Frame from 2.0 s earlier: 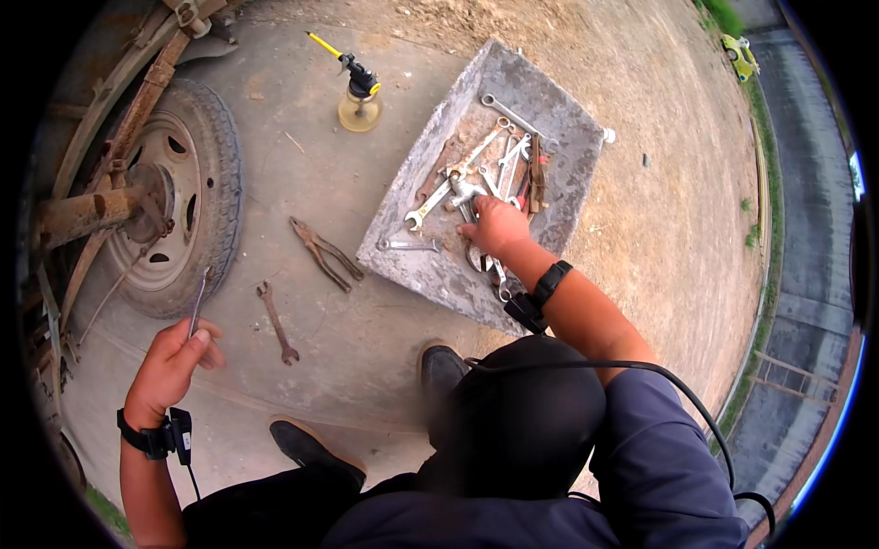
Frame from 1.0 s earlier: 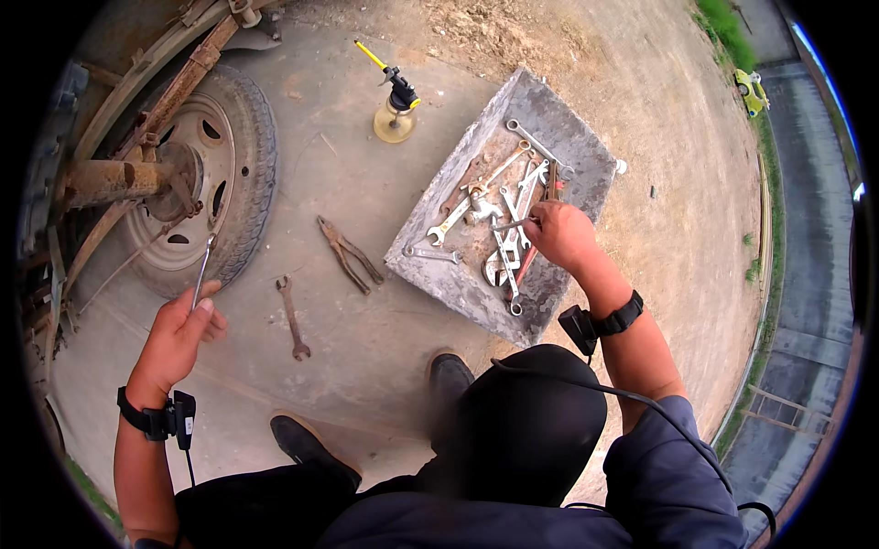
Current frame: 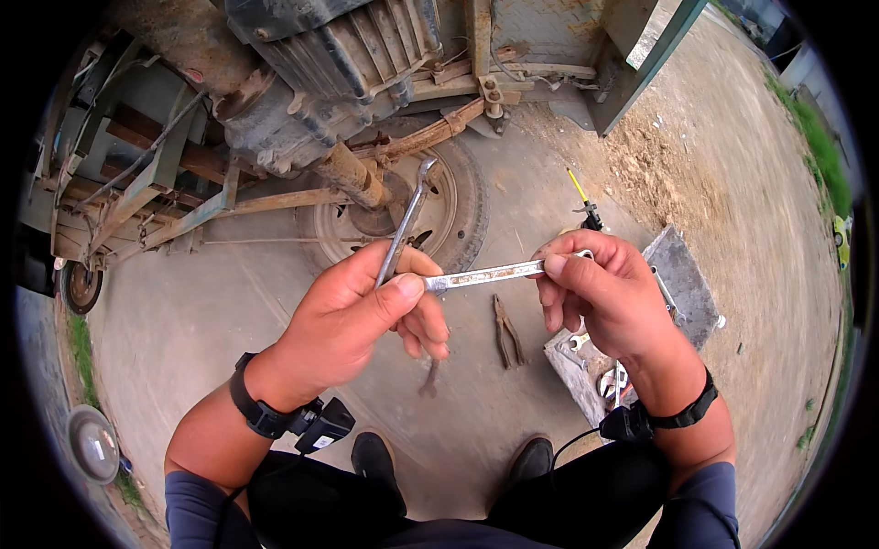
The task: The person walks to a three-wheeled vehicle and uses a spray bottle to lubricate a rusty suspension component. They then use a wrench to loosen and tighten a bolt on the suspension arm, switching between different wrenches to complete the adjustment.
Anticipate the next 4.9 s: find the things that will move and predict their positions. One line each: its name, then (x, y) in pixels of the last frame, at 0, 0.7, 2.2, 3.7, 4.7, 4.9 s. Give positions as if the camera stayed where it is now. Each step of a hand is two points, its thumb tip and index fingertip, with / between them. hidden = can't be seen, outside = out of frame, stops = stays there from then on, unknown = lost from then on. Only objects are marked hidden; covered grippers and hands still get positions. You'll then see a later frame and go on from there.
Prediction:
small silver combination wrench: (400, 236) (381, 218) (369, 221) (378, 227) (368, 295) (369, 306)
left hand: (409, 278)/(434, 273) (392, 268)/(419, 274) (388, 275)/(406, 271) (403, 272)/(418, 258) (369, 314)/(385, 305) (371, 320)/(385, 311)
right hand: (549, 258)/(536, 272) (481, 285)/(466, 258) (535, 248)/(480, 239) (522, 257)/(502, 249) (484, 256)/(460, 269) (487, 264)/(476, 266)

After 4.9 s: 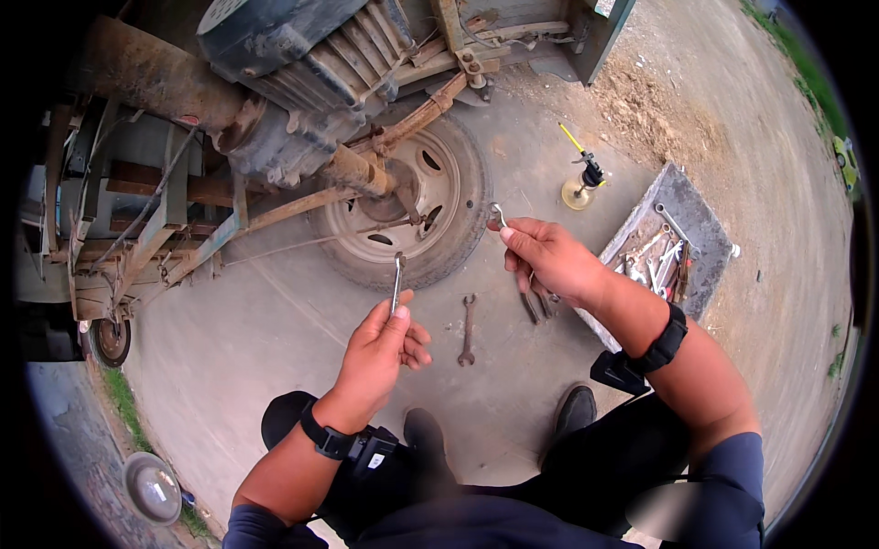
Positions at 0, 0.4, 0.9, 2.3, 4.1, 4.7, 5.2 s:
small silver combination wrench: (396, 296) (388, 263) (387, 237) (334, 304) (354, 289) stops
silver offset double ring wrench: (519, 251) (485, 247) (474, 247) (413, 183) (410, 179) hidden hidden
left hand: (401, 310)/(412, 297) (394, 266)/(405, 266) (390, 241)/(403, 241) (337, 308)/(346, 303) (359, 295)/(366, 290) stops
right hand: (503, 232)/(492, 235) (483, 248)/(481, 239) (459, 243)/(461, 223) (431, 190)/(427, 189) (421, 170)/(414, 167) (420, 179)/(409, 169) (410, 180)/(399, 168)

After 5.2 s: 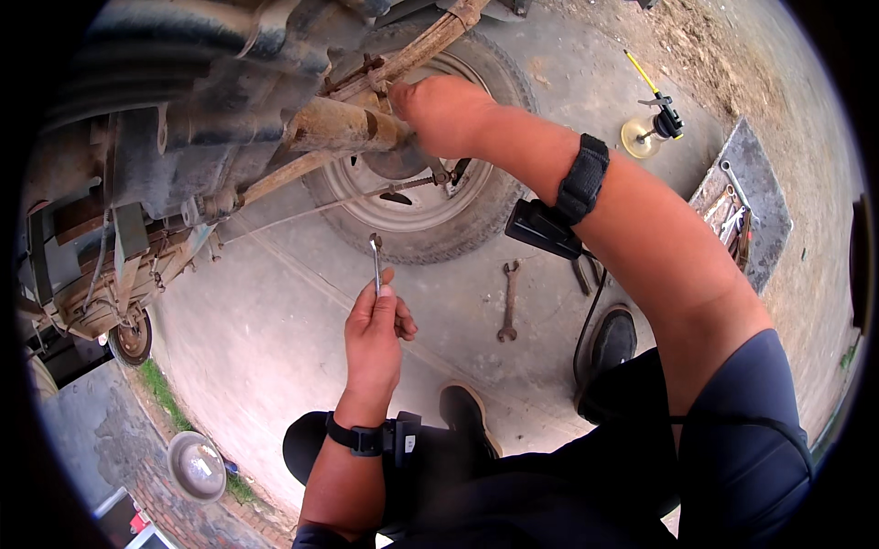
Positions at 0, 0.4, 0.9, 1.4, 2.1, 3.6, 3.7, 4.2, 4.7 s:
small silver combination wrench: (379, 276) (383, 271) (380, 273) (378, 272) (384, 266) (406, 193) (408, 192) (414, 193) (384, 201)
silver offset double ring wrench: hidden hidden hidden (432, 134) (457, 152) stops
left hand: (387, 289)/(393, 274) (392, 286)/(398, 270) (389, 287)/(395, 271) (387, 287)/(393, 270) (392, 277)/(399, 265) (404, 201)/(418, 195) (405, 201)/(420, 194) (415, 202)/(426, 193) (378, 205)/(376, 204)
right hand: (434, 128)/(416, 112) (428, 124)/(414, 108) (444, 146)/(444, 142) (456, 158)/(453, 150) (475, 174)/(468, 154) stops

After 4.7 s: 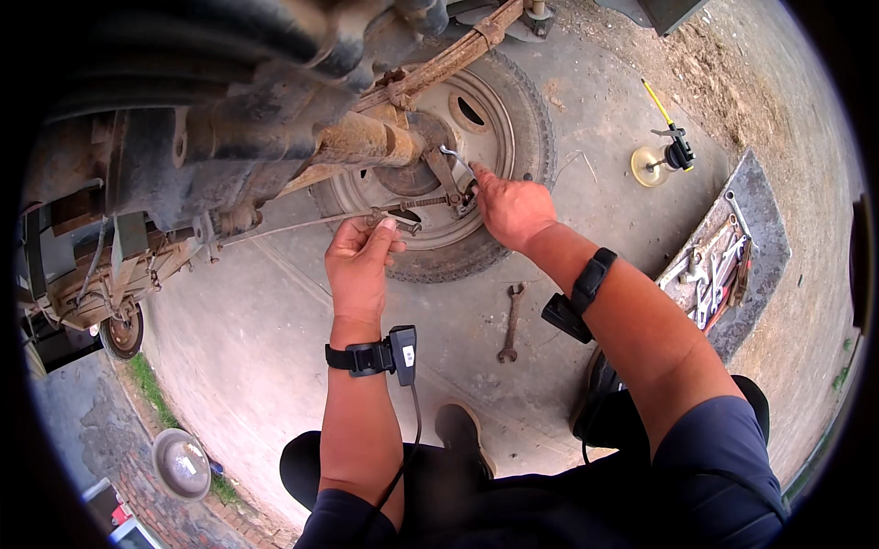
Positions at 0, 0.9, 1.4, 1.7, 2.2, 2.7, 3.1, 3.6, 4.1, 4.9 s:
small silver combination wrench: (394, 217) (411, 196) (415, 186) (417, 183) (418, 176) stops
silver offset double ring wrench: (470, 167) (467, 168) (468, 168) (469, 169) (470, 168) (484, 160) (465, 141) hidden hidden (440, 142)
left hand: (387, 221)/(386, 220) (415, 202)/(411, 188) (417, 193)/(412, 178) (420, 188)/(411, 175) stops
right hand: (480, 192)/(478, 168) (482, 193)/(480, 169) (482, 193)/(478, 169) (486, 194)/(479, 171) (483, 193)/(478, 169) (497, 173)/(493, 168) (483, 151)/(486, 151) (457, 135)/(462, 138) (447, 120)/(458, 128) (456, 150)/(454, 142)

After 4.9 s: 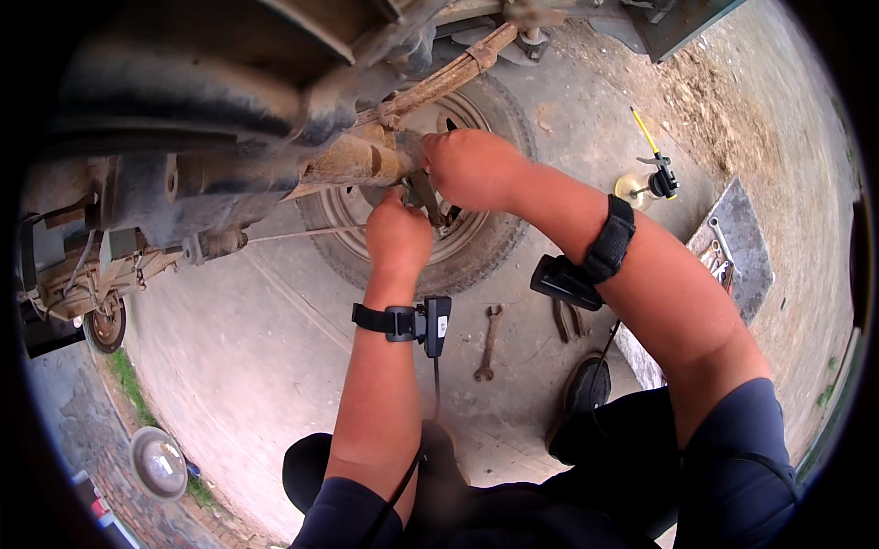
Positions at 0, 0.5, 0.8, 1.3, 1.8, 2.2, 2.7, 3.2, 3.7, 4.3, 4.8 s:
silver offset double ring wrench: (427, 163) (430, 173) (432, 178) (454, 192) (474, 185) (466, 164) (451, 174) (445, 143) (445, 135) (435, 117) (436, 140)
right hand: (442, 172)/(441, 164) (441, 201)/(444, 174) (451, 207)/(454, 194) (469, 219)/(469, 205) (487, 212)/(479, 191) (487, 175)/(477, 168) (461, 181)/(457, 172) (434, 142)/(441, 142) (431, 133)/(433, 140) (423, 109)/(433, 127) (423, 137)/(444, 150)

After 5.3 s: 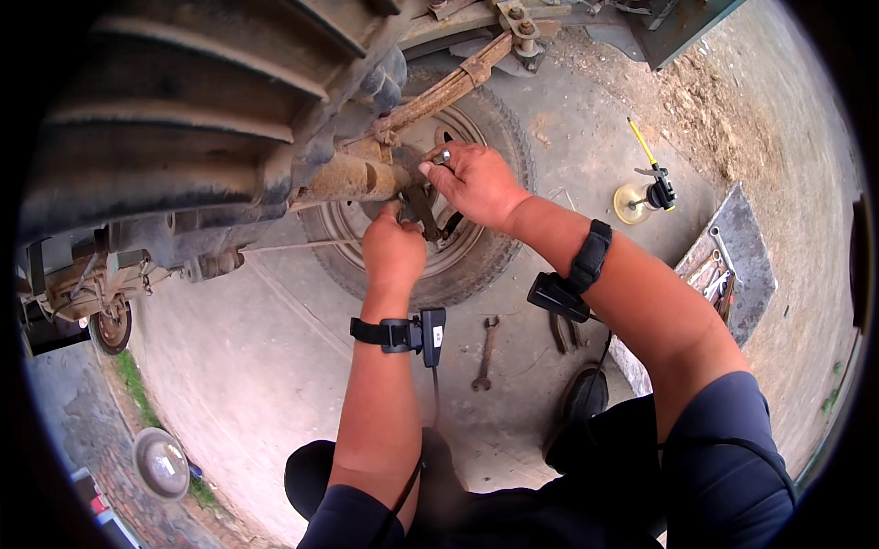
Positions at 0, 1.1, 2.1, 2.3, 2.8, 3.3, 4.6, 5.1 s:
silver offset double ring wrench: (437, 166) (426, 126) (421, 158) (426, 156) (418, 151) hidden (447, 205) (464, 178)
right hand: (426, 166)/(438, 171) (413, 124)/(427, 138) (411, 160)/(435, 171) (413, 160)/(437, 171) (406, 158)/(431, 167) (402, 142)/(434, 174) (482, 243)/(453, 209) (482, 201)/(470, 179)

